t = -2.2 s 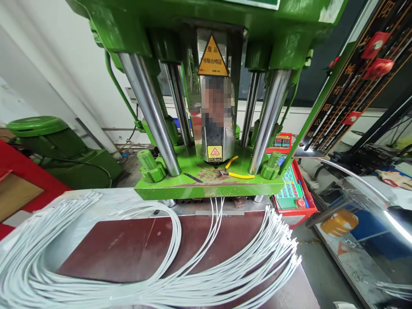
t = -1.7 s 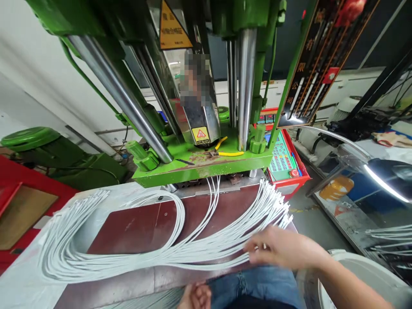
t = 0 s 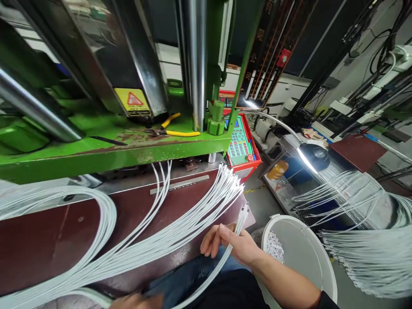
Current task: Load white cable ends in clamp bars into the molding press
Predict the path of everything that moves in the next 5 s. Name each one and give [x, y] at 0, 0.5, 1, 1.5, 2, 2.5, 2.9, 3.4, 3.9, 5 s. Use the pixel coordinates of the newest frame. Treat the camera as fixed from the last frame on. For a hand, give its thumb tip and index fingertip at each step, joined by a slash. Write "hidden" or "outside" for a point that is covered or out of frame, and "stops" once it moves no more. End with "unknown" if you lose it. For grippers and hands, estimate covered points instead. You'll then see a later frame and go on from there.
metal clamp bar: [180, 184] [180, 184] [180, 184] [172, 188] [218, 191] [205, 206] [205, 208] [204, 211] [208, 210] [211, 208]
bunch of four white cables: [222, 260] [225, 250] [215, 270] [201, 278] [206, 272] [205, 274] [208, 273] [207, 274] [210, 270] [213, 268]
right hand: [221, 227]/[210, 259] [230, 210]/[213, 207] [204, 236]/[193, 230] [180, 189]/[183, 182] [222, 203]/[217, 191] [214, 210]/[203, 203] [213, 212]/[202, 204] [213, 213]/[202, 207] [218, 213]/[206, 206] [222, 210]/[210, 205]

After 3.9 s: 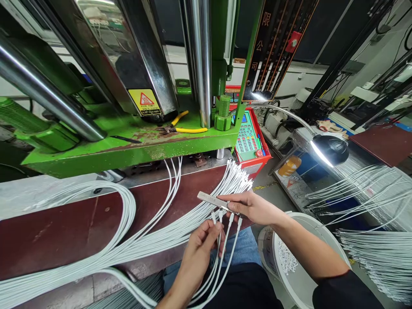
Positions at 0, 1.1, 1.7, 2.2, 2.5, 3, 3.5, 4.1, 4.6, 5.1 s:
metal clamp bar: [218, 203] [221, 200] [216, 204] [200, 179] [190, 188] [194, 188] stops
bunch of four white cables: [221, 258] [223, 256] [222, 256] [212, 219] [208, 217] [204, 210] stops
bunch of four white cables: [173, 188] [173, 188] [173, 188] [173, 188] [173, 188] [169, 187] [173, 179] [172, 186] stops
left hand: [222, 224]/[223, 236] [216, 223]/[218, 234] [215, 217]/[216, 227] [185, 209]/[188, 207] [162, 176]/[157, 174] [179, 160]/[177, 161] [183, 161]/[180, 163] stops
right hand: [228, 205]/[216, 198] [232, 203]/[220, 198] [228, 207]/[215, 200] [213, 183]/[204, 180] [197, 187]/[197, 188] [188, 174]/[191, 175] [189, 175]/[193, 175] [209, 171]/[209, 172] [215, 170]/[216, 171] [212, 169]/[211, 170]

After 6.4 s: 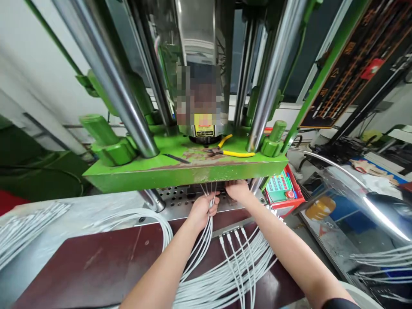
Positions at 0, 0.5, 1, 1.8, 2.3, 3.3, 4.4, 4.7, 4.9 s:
metal clamp bar: hidden hidden [205, 199] [230, 259] [234, 266] [267, 283] [246, 212] [206, 217] [197, 219]
bunch of four white cables: [207, 225] [207, 221] [225, 245] outside outside outside outside outside outside
white plastic runner scrap: hidden hidden [209, 199] [238, 247] [241, 250] outside hidden hidden hidden
left hand: [216, 193]/[220, 192] [215, 192]/[219, 192] [224, 230]/[229, 229] [221, 248]/[227, 253] [230, 252]/[234, 265] [255, 266]/[252, 279] outside outside outside

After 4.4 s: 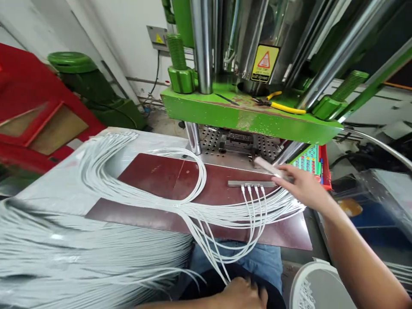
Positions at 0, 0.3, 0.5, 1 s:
metal clamp bar: [273, 170] [232, 169] [225, 168] [234, 167]
bunch of four white cables: [218, 264] [241, 262] [235, 258] [255, 261]
left hand: [264, 308]/[262, 293] [265, 283]/[264, 274] [272, 289]/[272, 284] [234, 182]/[233, 182]
right hand: [274, 179]/[274, 172] [238, 173]/[241, 169] [231, 171]/[234, 168] [270, 185]/[265, 181]

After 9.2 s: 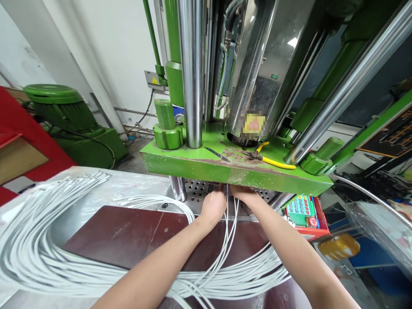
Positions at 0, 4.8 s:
bunch of four white cables: [230, 223] [231, 235]
left hand: [221, 194]/[223, 197] outside

